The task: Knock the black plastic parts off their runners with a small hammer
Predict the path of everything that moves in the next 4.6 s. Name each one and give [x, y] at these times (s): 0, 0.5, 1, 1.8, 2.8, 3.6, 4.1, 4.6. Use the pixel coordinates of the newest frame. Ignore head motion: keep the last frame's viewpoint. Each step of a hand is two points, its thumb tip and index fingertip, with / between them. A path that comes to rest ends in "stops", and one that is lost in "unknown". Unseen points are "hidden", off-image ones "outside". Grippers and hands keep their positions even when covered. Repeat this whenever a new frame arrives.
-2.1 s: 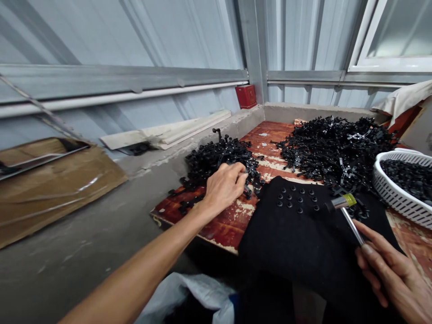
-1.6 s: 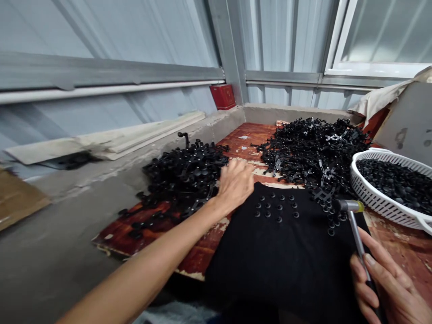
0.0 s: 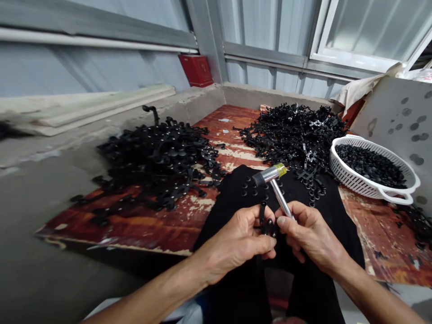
small hammer with yellow and black head: [287, 212] [278, 212] [290, 211] [298, 218] stops
black plastic runner with round parts: [266, 224] [237, 236] [218, 203] [218, 197] [220, 196] [220, 195] [220, 195] hidden
left hand: [281, 246]/[274, 230] [263, 228]/[255, 227] [241, 204]/[226, 203] [238, 193]/[226, 193] stops
right hand: [274, 216]/[276, 221] [262, 219]/[268, 225] [275, 215]/[279, 220] [287, 220]/[287, 227] stops

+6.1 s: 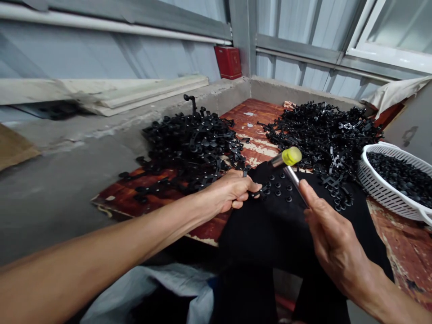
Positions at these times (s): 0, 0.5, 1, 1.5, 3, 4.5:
small hammer with yellow and black head: [306, 198] [291, 198] [292, 200] [313, 211] [320, 209] [299, 189]
black plastic runner with round parts: [251, 189] [251, 190] [250, 191] [254, 202] [253, 186] [252, 187]
left hand: [261, 189]/[252, 184] [258, 189]/[254, 187] [261, 190]/[254, 189] [257, 199]/[258, 192] [266, 178]/[255, 176] [262, 180]/[254, 178]
right hand: [307, 219]/[291, 184] [306, 219]/[288, 188] [306, 219]/[288, 190] [317, 222]/[305, 195] [320, 219]/[309, 193] [306, 209]/[290, 180]

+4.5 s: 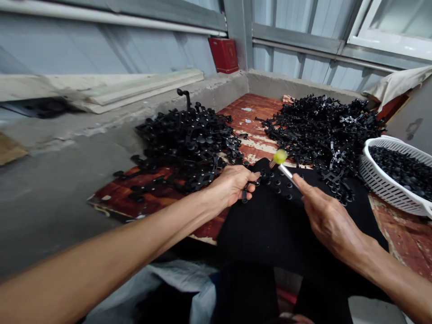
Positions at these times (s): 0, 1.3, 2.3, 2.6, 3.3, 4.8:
small hammer with yellow and black head: [299, 185] [333, 229] [333, 227] [334, 228] [312, 196] [330, 229]
black plastic runner with round parts: [251, 184] [271, 203] [267, 203] [267, 203] [267, 202] [272, 210]
left hand: [261, 176]/[253, 175] [277, 194]/[269, 200] [273, 190]/[265, 201] [272, 190]/[264, 201] [273, 190]/[265, 202] [266, 207]/[273, 203]
right hand: [306, 206]/[290, 176] [337, 235]/[326, 209] [338, 236]/[327, 210] [337, 236]/[327, 210] [322, 224]/[305, 189] [334, 237]/[323, 211]

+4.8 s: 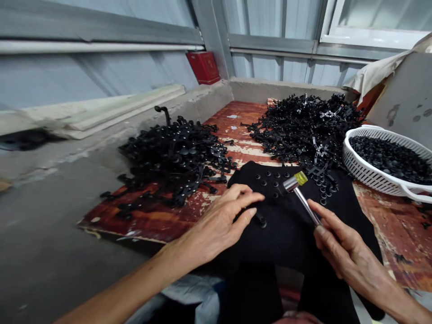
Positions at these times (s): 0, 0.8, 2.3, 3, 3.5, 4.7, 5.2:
small hammer with yellow and black head: [315, 221] [321, 219] [301, 201] [309, 198] [341, 220] [363, 219] [371, 224]
black plastic runner with round parts: [258, 210] [267, 204] [267, 205] [267, 206] [165, 108] hidden hidden
black plastic runner with round parts: hidden hidden hidden hidden hidden [289, 130] [344, 239]
left hand: [250, 208]/[259, 203] [264, 197]/[264, 206] [267, 196]/[267, 203] [268, 198]/[269, 204] [175, 117]/[171, 108] [290, 133]/[289, 139] [340, 295]/[353, 286]
right hand: [318, 227]/[309, 204] [321, 220]/[311, 200] [318, 224]/[298, 193] [316, 221]/[302, 191] [340, 225]/[333, 206] [363, 217]/[350, 206] [363, 219]/[355, 222]

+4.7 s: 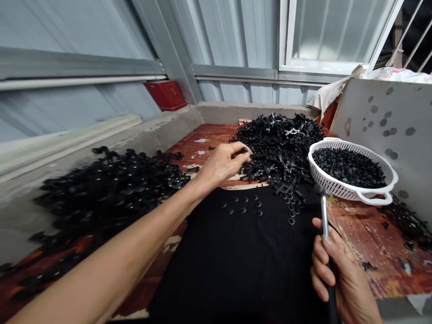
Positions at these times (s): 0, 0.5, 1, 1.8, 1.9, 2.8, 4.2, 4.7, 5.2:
small hammer with yellow and black head: [326, 236] [330, 241] [324, 245] [321, 243] [322, 243] [322, 243] [289, 219] [298, 222] [281, 210]
black plastic runner with round parts: [249, 154] [307, 264] [303, 260] [246, 225] [246, 224] [247, 225] [247, 225] [246, 221] [265, 228]
left hand: [250, 156]/[252, 162] outside/[318, 321] [307, 261]/[304, 272] [255, 216]/[248, 226] [256, 215]/[247, 226] [259, 216]/[248, 225] [255, 216]/[248, 228] [252, 213]/[248, 226] [265, 227]/[266, 235]
right hand: [324, 234]/[315, 223] [321, 238]/[318, 241] [312, 246]/[313, 248] [312, 247]/[308, 242] [311, 246]/[307, 241] [311, 245]/[306, 240] [300, 248]/[280, 211] [295, 233]/[290, 208] [268, 213]/[276, 208]

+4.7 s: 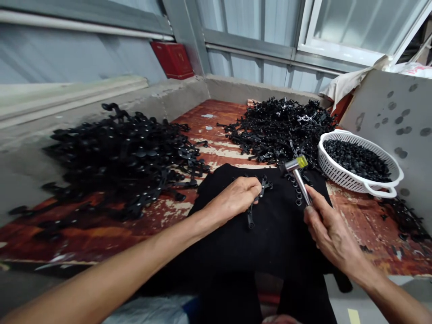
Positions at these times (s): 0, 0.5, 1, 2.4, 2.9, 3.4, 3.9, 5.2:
small hammer with yellow and black head: [308, 202] [293, 189] [290, 190] [295, 215] [294, 215] [295, 215] [285, 212] [278, 194]
black plastic runner with round parts: [257, 195] [276, 203] [265, 206] [227, 189] [227, 188] [227, 188] [228, 188] [217, 186]
left hand: [263, 189]/[259, 200] [276, 202]/[275, 210] [265, 196]/[253, 187] [230, 188]/[221, 190] [229, 186]/[222, 190] [229, 186]/[223, 189] [232, 186]/[222, 188] [224, 185]/[217, 188]
right hand: [305, 210]/[299, 189] [281, 189]/[288, 187] [276, 195]/[284, 192] [284, 216]/[283, 219] [285, 217]/[284, 220] [284, 217]/[282, 220] [285, 217]/[276, 204] [280, 208]/[271, 182]

